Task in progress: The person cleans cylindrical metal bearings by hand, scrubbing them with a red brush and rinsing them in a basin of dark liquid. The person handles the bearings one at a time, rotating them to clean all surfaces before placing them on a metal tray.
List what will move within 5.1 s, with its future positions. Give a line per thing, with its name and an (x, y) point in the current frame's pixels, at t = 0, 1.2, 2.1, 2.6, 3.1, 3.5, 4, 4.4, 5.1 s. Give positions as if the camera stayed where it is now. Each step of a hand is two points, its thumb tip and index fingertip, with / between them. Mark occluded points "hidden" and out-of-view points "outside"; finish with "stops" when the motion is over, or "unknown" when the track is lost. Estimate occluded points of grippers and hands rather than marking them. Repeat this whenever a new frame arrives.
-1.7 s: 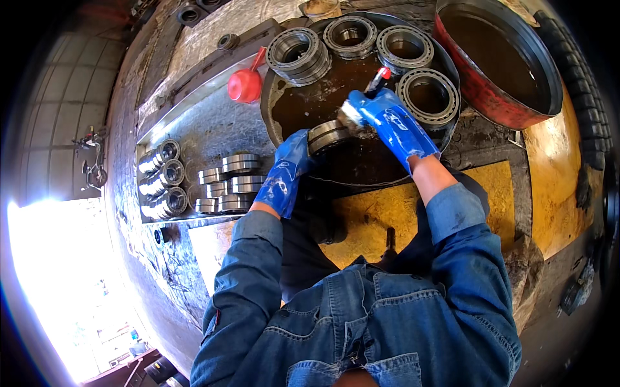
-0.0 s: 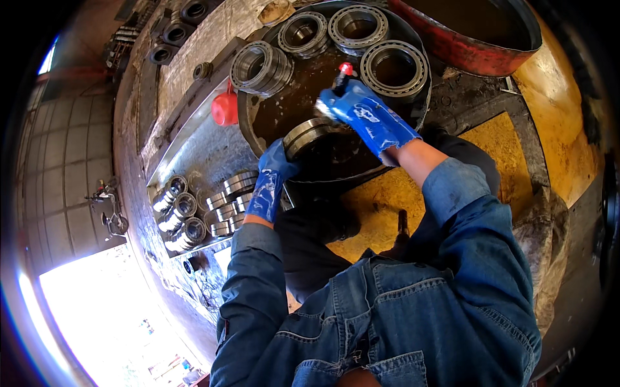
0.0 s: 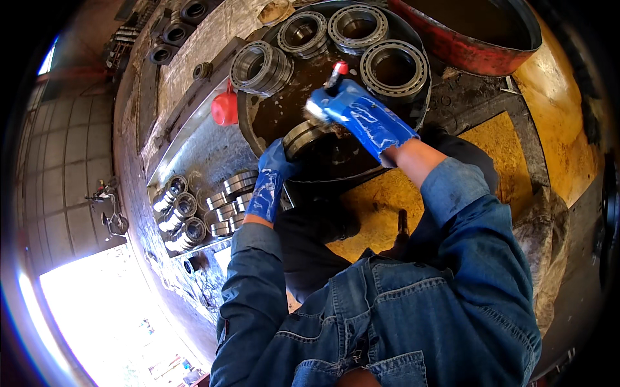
steel roller bearing: (307, 140) (302, 142) (291, 144) (311, 137) (318, 132) (292, 147) (293, 150) (322, 132) (299, 143)
red-handled brush: (326, 92) (321, 102) (339, 105) (318, 89) (348, 95) (339, 94) (307, 109) (352, 102) (328, 101)
left hand: (304, 161)/(291, 140) (306, 161)/(288, 139) (323, 144)/(322, 121) (310, 151)/(295, 133) (318, 151)/(306, 125) (330, 135)/(326, 123) (297, 161)/(285, 137) (312, 142)/(309, 123) (299, 159)/(287, 137)
right hand: (313, 98)/(319, 107) (310, 110)/(320, 114) (337, 111)/(347, 109) (307, 96)/(313, 111) (336, 98)/(345, 102) (338, 100)/(347, 102) (303, 105)/(310, 118) (340, 104)/(349, 110) (322, 103)/(326, 115)

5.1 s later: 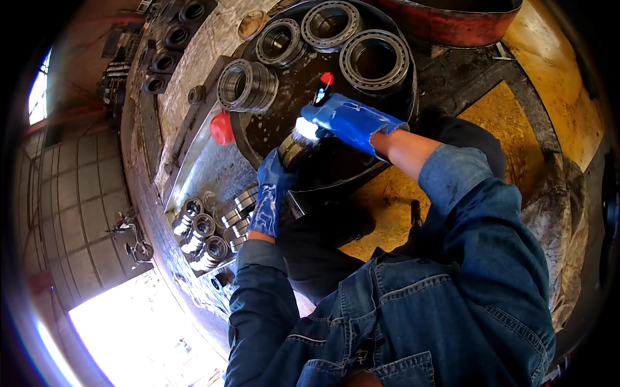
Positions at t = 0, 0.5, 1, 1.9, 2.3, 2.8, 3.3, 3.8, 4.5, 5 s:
steel roller bearing: (297, 152) (304, 145) (304, 144) (304, 145) (305, 157) (297, 149) (307, 164) (300, 141) (293, 146) (303, 161)
red-handled brush: (314, 107) (329, 123) (325, 166) (342, 135) (329, 153) (325, 138) (326, 170) (325, 138) (322, 133) (320, 147)
left hand: (300, 168)/(284, 148) (305, 149)/(291, 142) (301, 142)/(292, 142) (308, 149)/(282, 146) (309, 134)/(295, 136) (305, 152)/(277, 154) (309, 139)/(290, 134) (307, 145)/(282, 143) (308, 147)/(277, 152) (296, 127)/(300, 127)
right hand: (307, 111)/(316, 121) (319, 126)/(329, 130) (327, 165)/(325, 157) (317, 153)/(321, 155) (322, 166)/(325, 162) (311, 151)/(316, 156) (332, 169)/(332, 162) (311, 155)/(317, 157) (314, 148)/(321, 146) (323, 147)/(330, 142)

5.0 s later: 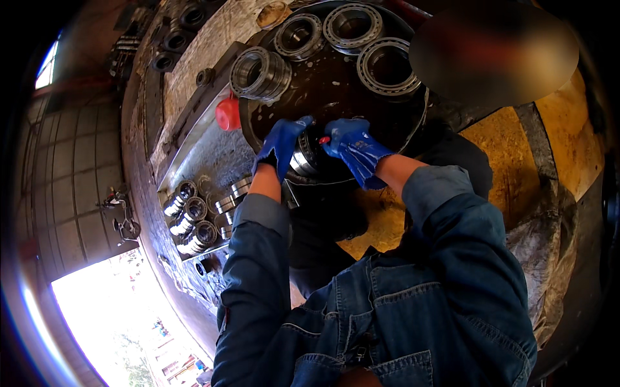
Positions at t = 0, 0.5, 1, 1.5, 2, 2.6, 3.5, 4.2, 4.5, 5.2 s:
steel roller bearing: (305, 155) (310, 141) (323, 141) (317, 144) (323, 146) (327, 140) (326, 139) (322, 145) (324, 143) (312, 151)
red-handled brush: (324, 143) (367, 134) (374, 133) (375, 131) (382, 131) (386, 127) (394, 118) (392, 127) (392, 127) (398, 125)
left hand: (304, 121)/(306, 121) (296, 129)/(306, 127) (297, 119)/(311, 117) (274, 135)/(292, 127) (281, 136)/(297, 128) (290, 131)/(305, 120) (289, 129)/(305, 116) (287, 134)/(301, 122) (288, 133)/(304, 120) (285, 138)/(293, 137)
right hand: (327, 144)/(334, 140) (361, 141)/(370, 137) (367, 132)/(377, 126) (368, 131)/(378, 125) (371, 130)/(382, 124) (376, 127)/(386, 122) (379, 126)/(387, 121) (381, 129)/(389, 124) (380, 129)/(391, 123) (375, 130)/(384, 133)

